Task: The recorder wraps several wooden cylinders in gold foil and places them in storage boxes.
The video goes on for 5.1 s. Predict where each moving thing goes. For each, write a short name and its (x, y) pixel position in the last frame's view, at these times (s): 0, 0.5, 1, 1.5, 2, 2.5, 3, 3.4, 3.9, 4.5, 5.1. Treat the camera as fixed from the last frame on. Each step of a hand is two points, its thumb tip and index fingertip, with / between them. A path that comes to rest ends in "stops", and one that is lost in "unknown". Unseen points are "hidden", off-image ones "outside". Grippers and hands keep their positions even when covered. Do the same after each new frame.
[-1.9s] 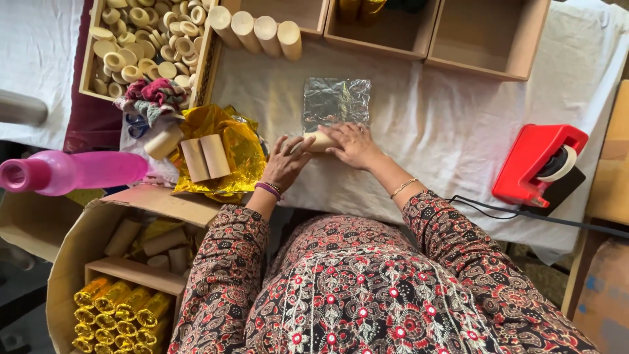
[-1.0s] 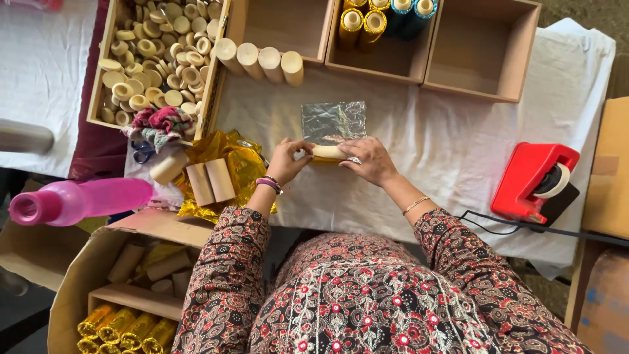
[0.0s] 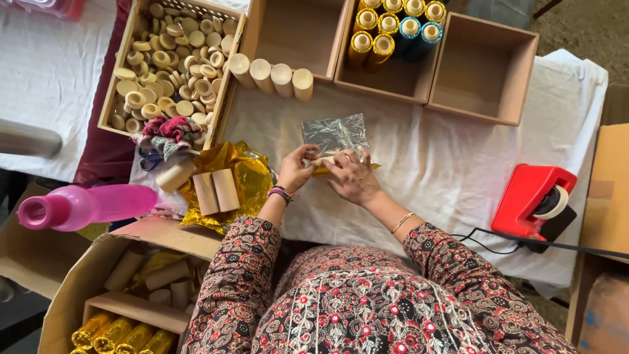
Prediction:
wooden cylinder: (330, 162) (330, 162) (326, 162) (321, 157) (320, 150) (316, 146) (310, 140) (315, 132) (314, 125) (332, 138) (360, 157)
gold and silver foil sheet: (335, 141) (332, 140) (328, 138) (327, 137) (326, 136) (325, 137) (320, 134) (325, 127) (322, 119) (337, 124) (360, 144)
left hand: (315, 165)/(316, 148) (313, 156)/(309, 137) (312, 161)/(303, 147) (292, 149)/(300, 137) (296, 153)/(294, 133) (307, 159)/(303, 146) (287, 141)/(282, 129) (308, 157)/(302, 135) (304, 141)/(298, 119) (332, 160)/(329, 153) (368, 193)/(359, 165)
right hand: (329, 184)/(325, 162) (326, 167)/(319, 155) (325, 169)/(317, 157) (319, 161)/(311, 154) (313, 150)/(309, 145) (307, 149)/(307, 138) (306, 144)/(301, 135) (304, 131)/(302, 128) (344, 144)/(344, 133) (356, 165)/(354, 151) (356, 177)/(356, 160)

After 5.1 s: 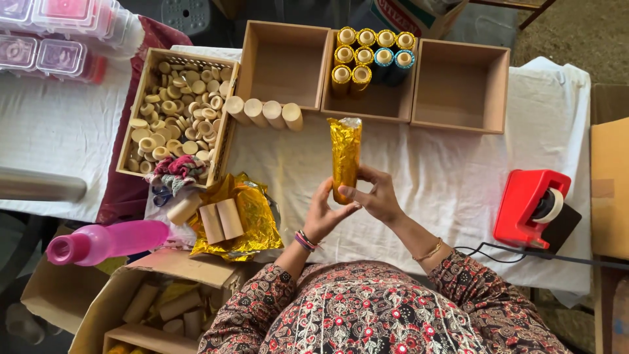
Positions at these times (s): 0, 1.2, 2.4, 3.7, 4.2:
wooden cylinder: (345, 172) (358, 188) (363, 191) (366, 184) (362, 172)
gold and silver foil sheet: (345, 160) (356, 182) (360, 190) (365, 183) (360, 171)
left hand: (357, 205)/(347, 180) (344, 180)/(345, 175) (343, 181)/(338, 167) (173, 128)/(172, 105) (179, 125)/(165, 126)
right hand: (342, 190)/(342, 175) (350, 204)/(357, 177) (362, 204)/(368, 178) (365, 199)/(375, 175) (359, 187)/(370, 162)

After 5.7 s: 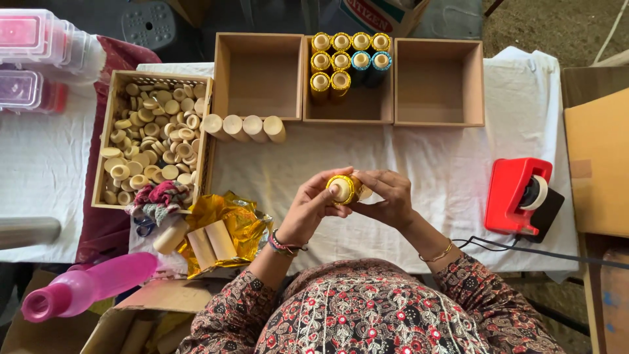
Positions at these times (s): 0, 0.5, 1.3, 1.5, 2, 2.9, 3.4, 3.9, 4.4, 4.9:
wooden cylinder: (347, 190) (356, 144) (367, 77) (363, 80) (350, 73) stops
gold and silver foil sheet: (346, 190) (356, 144) (367, 77) (363, 80) (350, 73) stops
round wooden cap: (339, 189) (354, 139) (369, 70) (364, 75) (352, 65) stops
wooden cylinder: (275, 129) (275, 129) (275, 129) (275, 129) (275, 129) (265, 119) (330, 180) (343, 182) stops
pair of wooden cylinders: (211, 245) (211, 245) (211, 245) (211, 245) (211, 245) (211, 245) (211, 245) (201, 230) (194, 231) (180, 232)
left hand: (333, 189)/(348, 170) (325, 174)/(316, 156) (324, 191)/(318, 178) (325, 192)/(319, 180) (325, 191)/(318, 179) (282, 135)/(267, 105) (337, 185)/(324, 168) (229, 224)/(179, 219) (218, 229)/(163, 227) (209, 230)/(149, 230)
right hand: (346, 202)/(355, 174) (348, 166)/(362, 139) (349, 94)/(375, 82) (349, 99)/(377, 83) (357, 105)/(380, 80) (356, 199)/(353, 176) (335, 192)/(329, 167) (271, 220)/(260, 211) (245, 212)/(232, 196) (253, 209)/(247, 208)

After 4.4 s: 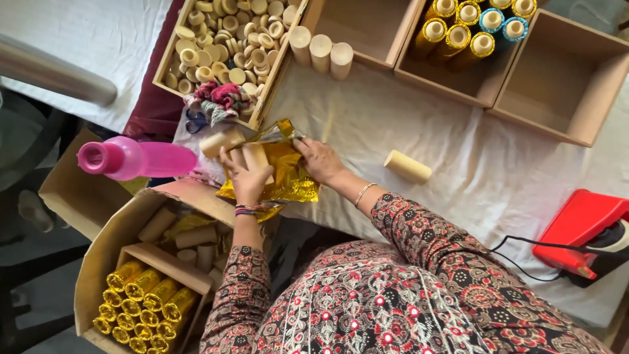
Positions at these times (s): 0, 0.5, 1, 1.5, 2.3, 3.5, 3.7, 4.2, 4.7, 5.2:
wooden cylinder: (408, 167) (408, 167) (408, 167) (408, 167) (408, 167) (408, 167) (408, 160) (409, 173) (483, 184) (423, 172)
gold and silver foil sheet: (287, 169) (289, 171) (289, 165) (287, 161) (321, 199) (362, 181) (343, 184) (313, 159) (427, 136) (392, 164)
pair of wooden cylinders: (250, 162) (241, 158) (246, 178) (282, 173) (271, 161) (286, 165) stops
left hand: (271, 168)/(222, 147) (264, 166)/(214, 145) (268, 193)/(214, 164) (284, 192)/(267, 135) (286, 180)/(263, 136) (335, 166)/(338, 160) (321, 171)/(321, 165) (296, 158)/(293, 162) (418, 162)/(435, 156) (394, 196)/(404, 187)
right hand: (300, 162)/(294, 142) (310, 162)/(305, 159) (309, 166)/(304, 156) (303, 170)/(289, 154) (350, 192)/(335, 185) (410, 183)/(413, 181) (405, 164)/(413, 143) (398, 182)/(407, 159) (469, 186)/(479, 180) (413, 187)/(423, 166)

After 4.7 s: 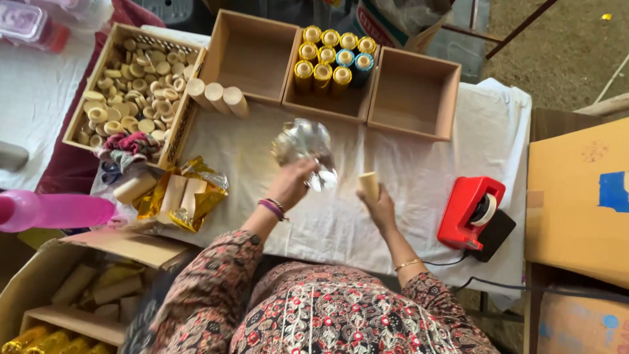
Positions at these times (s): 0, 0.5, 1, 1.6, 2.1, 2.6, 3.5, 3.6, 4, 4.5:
wooden cylinder: (371, 188) (314, 185) (313, 186) (324, 188) (379, 67) (302, 185) (281, 194) (292, 186) (297, 183) (297, 198)
gold and silver foil sheet: (306, 152) (292, 182) (290, 182) (291, 183) (294, 187) (276, 177) (283, 174) (287, 175) (300, 178) (300, 193)
left hand: (305, 176)/(318, 169) (300, 212)/(308, 202) (309, 206)/(303, 181) (288, 207)/(293, 187) (301, 207)/(290, 180) (286, 195)/(284, 174) (303, 218)/(291, 194) (304, 215)/(287, 192) (276, 218)/(270, 182) (272, 211)/(272, 209)
right hand: (359, 191)/(369, 185) (308, 200)/(315, 179) (307, 195)/(311, 181) (318, 199)/(326, 177) (386, 69)/(377, 58) (302, 207)/(306, 175) (278, 213)/(278, 187) (288, 203)/(291, 181) (299, 197)/(300, 172) (296, 207)/(301, 189)

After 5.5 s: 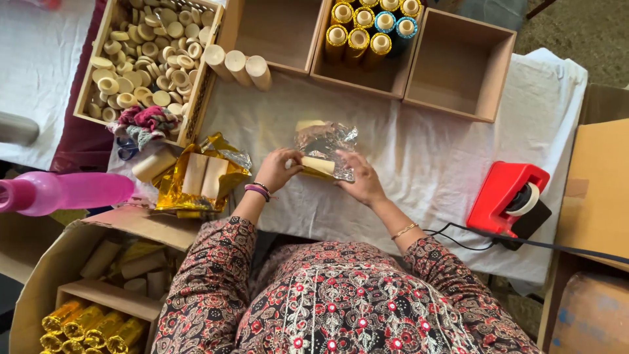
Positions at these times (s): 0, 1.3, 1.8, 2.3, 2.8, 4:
wooden cylinder: (317, 165) (308, 166) (305, 164) (305, 160) (307, 158) (296, 147)
gold and silver foil sheet: (326, 150) (313, 157) (313, 144) (311, 146) (314, 146) (305, 140)
left hand: (301, 167)/(300, 159) (296, 165)/(294, 156) (297, 164)/(296, 155) (288, 154)/(288, 150) (300, 176)/(290, 156) (291, 166)/(279, 144)
right hand: (332, 186)/(335, 152) (310, 174)/(308, 161) (311, 169)/(302, 156) (308, 166)/(296, 152) (308, 161)/(298, 153) (287, 144)/(288, 140)

